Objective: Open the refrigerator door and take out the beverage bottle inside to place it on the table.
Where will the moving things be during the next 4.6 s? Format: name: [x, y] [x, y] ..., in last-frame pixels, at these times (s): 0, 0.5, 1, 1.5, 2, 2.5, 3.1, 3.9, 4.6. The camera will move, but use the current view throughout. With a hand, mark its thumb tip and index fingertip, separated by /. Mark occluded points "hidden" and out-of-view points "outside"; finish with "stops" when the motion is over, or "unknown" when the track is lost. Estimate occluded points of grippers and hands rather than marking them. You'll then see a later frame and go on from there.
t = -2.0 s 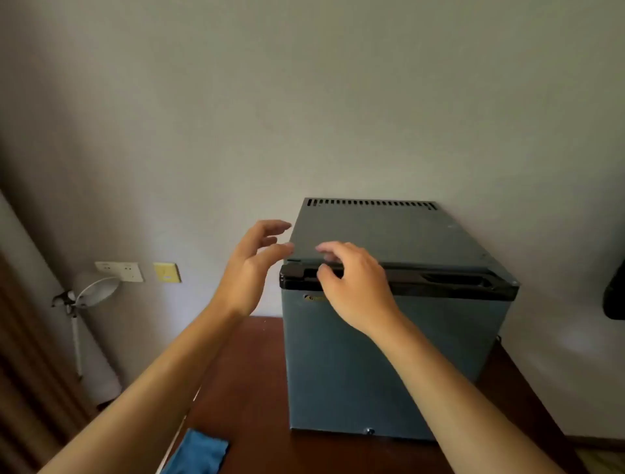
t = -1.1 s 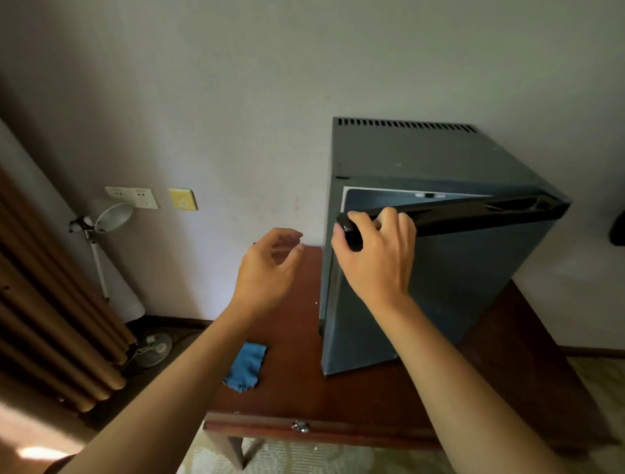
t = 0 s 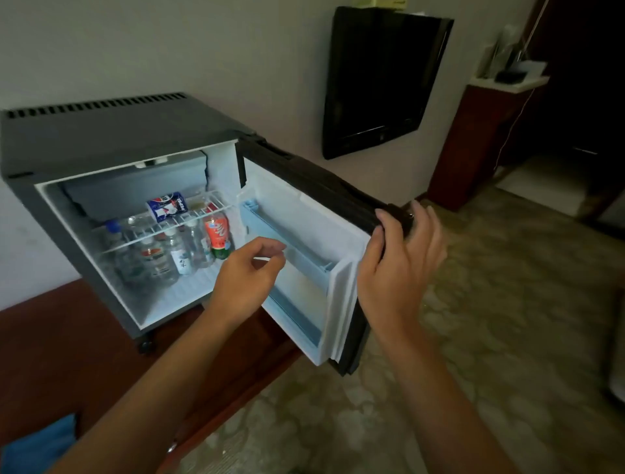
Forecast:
mini fridge door: [308, 254] [292, 283] stops
clear water bottle with white cap: [130, 262] [130, 262] [130, 262] [130, 262] [127, 265] [148, 285] [89, 349] [1, 347] outside
left hand: [278, 254]/[286, 248] [184, 304]/[187, 297] [134, 296]/[130, 287] [137, 286]/[128, 277] [125, 289]/[114, 283] [142, 305]/[125, 301] [103, 356]/[83, 351] [9, 351]/outside outside
right hand: [385, 232]/[382, 214] [229, 277]/[216, 272] [147, 267]/[140, 257] [126, 264]/[134, 257] [116, 264]/[127, 266] [131, 283]/[135, 276] [67, 340]/[70, 331] outside outside

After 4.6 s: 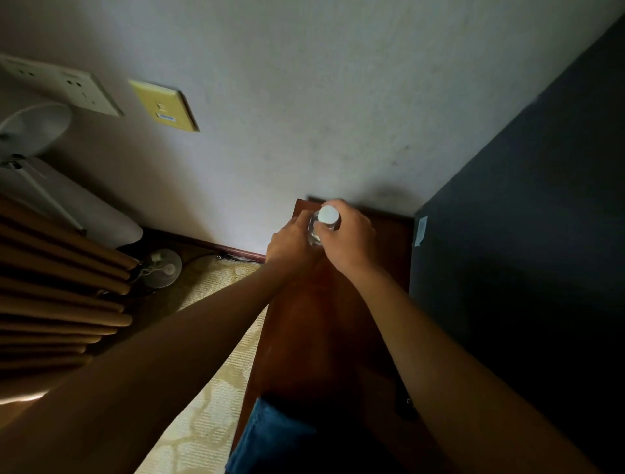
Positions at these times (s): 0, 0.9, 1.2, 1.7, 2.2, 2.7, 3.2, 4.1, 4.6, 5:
water bottle with grey-green label: [548, 362] [548, 362] [548, 362] [548, 362] [548, 362] [549, 352] [556, 412] [414, 463] [356, 389] [351, 333]
left hand: [325, 237]/[315, 219] [344, 365]/[342, 342] [386, 424]/[388, 405] [518, 470]/[514, 440] [568, 401]/[534, 357] [551, 371]/[527, 319] [554, 422]/[553, 386] outside/[408, 438] [364, 406]/[346, 367] [356, 345]/[342, 315]
right hand: [318, 220]/[322, 207] [354, 357]/[349, 332] [400, 421]/[392, 396] [540, 460]/[528, 438] [591, 406]/[622, 356] [568, 371]/[567, 339] [569, 420]/[575, 392] outside/[426, 460] [356, 399]/[364, 376] [350, 333]/[359, 314]

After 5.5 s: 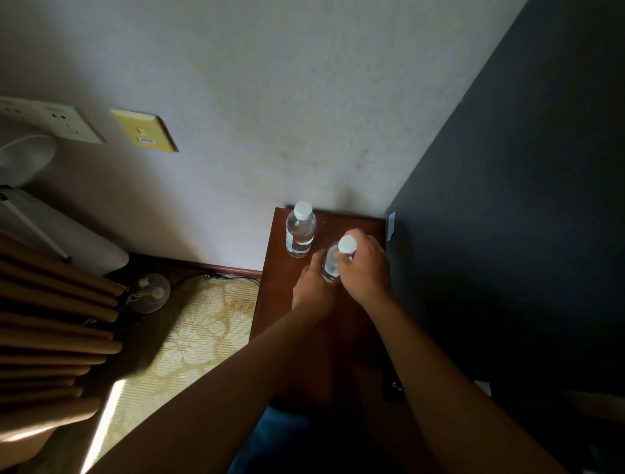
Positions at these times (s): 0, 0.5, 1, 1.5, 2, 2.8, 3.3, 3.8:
water bottle with grey-green label: [338, 260] [343, 237] stops
left hand: [341, 274]/[328, 250] [352, 252]/[335, 227] [341, 266]/[331, 246] [337, 338]/[339, 337] [399, 412]/[387, 405] [529, 399]/[511, 357] [548, 352]/[509, 319] [527, 343]/[512, 318]
right hand: [341, 251]/[343, 240] [342, 228]/[347, 213] [341, 238]/[361, 215] [356, 327]/[351, 331] [432, 405]/[423, 420] [588, 388]/[578, 381] [573, 354]/[584, 321] [558, 335]/[556, 337]

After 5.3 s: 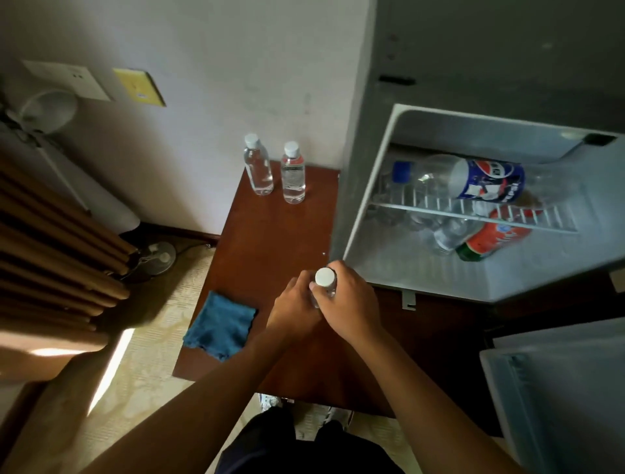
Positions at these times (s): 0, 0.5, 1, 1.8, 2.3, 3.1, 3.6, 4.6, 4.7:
water bottle with white-blue label: [322, 288] [273, 265] [257, 238] [249, 191] stops
left hand: [324, 299]/[320, 281] [272, 274]/[268, 255] [258, 250]/[252, 227] [250, 196]/[244, 180] [253, 193]/[244, 176] [244, 235]/[242, 233] [304, 272]/[305, 274] [444, 247]/[429, 227] [452, 240]/[432, 225]
right hand: [312, 280]/[324, 272] [260, 259]/[273, 247] [247, 229]/[257, 214] [239, 182]/[240, 161] [245, 185]/[243, 162] [258, 225]/[268, 198] [321, 270]/[321, 264] [459, 243]/[477, 221] [465, 236]/[481, 222]

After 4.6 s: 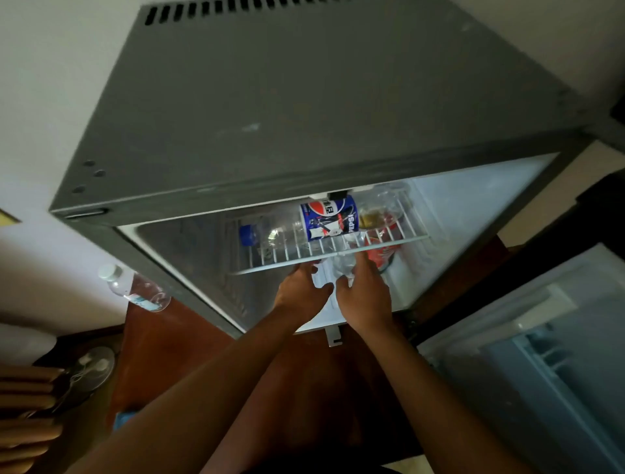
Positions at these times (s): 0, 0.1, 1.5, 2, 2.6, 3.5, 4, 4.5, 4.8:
clear water bottle with white cap: [346, 262] [343, 263] [340, 285] [317, 318] [266, 354] [197, 350] [190, 319] [189, 296] [189, 286]
left hand: [333, 281]/[318, 263] [339, 271]/[322, 258] [344, 313]/[327, 274] [328, 341]/[310, 304] [267, 378]/[253, 351] [184, 366]/[176, 345] [175, 334]/[170, 320] [176, 305]/[178, 308] [179, 291]/[184, 299]
right hand: [341, 275]/[351, 247] [343, 267]/[355, 246] [330, 288]/[338, 273] [306, 320]/[318, 304] [238, 366]/[252, 345] [156, 362]/[166, 338] [153, 321]/[162, 299] [155, 296]/[159, 276] [155, 285]/[158, 262]

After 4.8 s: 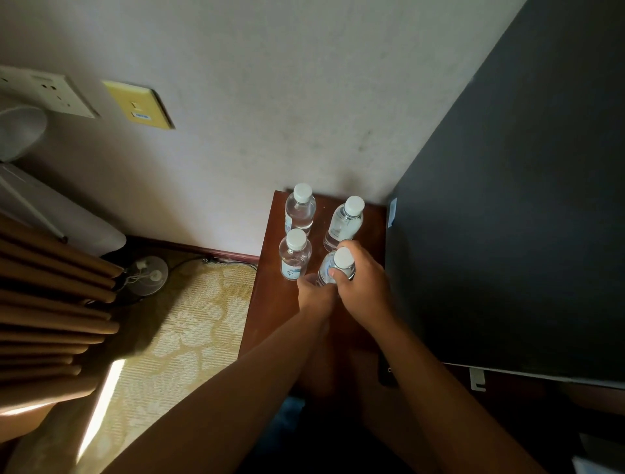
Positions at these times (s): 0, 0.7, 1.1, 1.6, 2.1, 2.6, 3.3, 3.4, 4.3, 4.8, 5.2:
clear water bottle with white cap: hidden hidden hidden hidden hidden hidden hidden [484, 289] [511, 374] [487, 415] [410, 408]
left hand: [347, 280]/[330, 281] [338, 314]/[330, 302] [362, 365]/[361, 358] [444, 419]/[457, 427] [534, 404]/[535, 394] [509, 361]/[485, 322] [488, 355]/[470, 314] [489, 356]/[471, 315] [490, 400]/[472, 353] [489, 428]/[475, 379] [409, 416]/[398, 368]
right hand: [333, 269]/[339, 243] [341, 285]/[358, 251] [379, 355]/[371, 358] [493, 394]/[485, 401] [570, 404]/[557, 401] [522, 333]/[514, 316] [459, 290]/[469, 307] [461, 287]/[473, 307] [496, 363]/[519, 364] [490, 416]/[513, 417] [410, 411]/[432, 414]

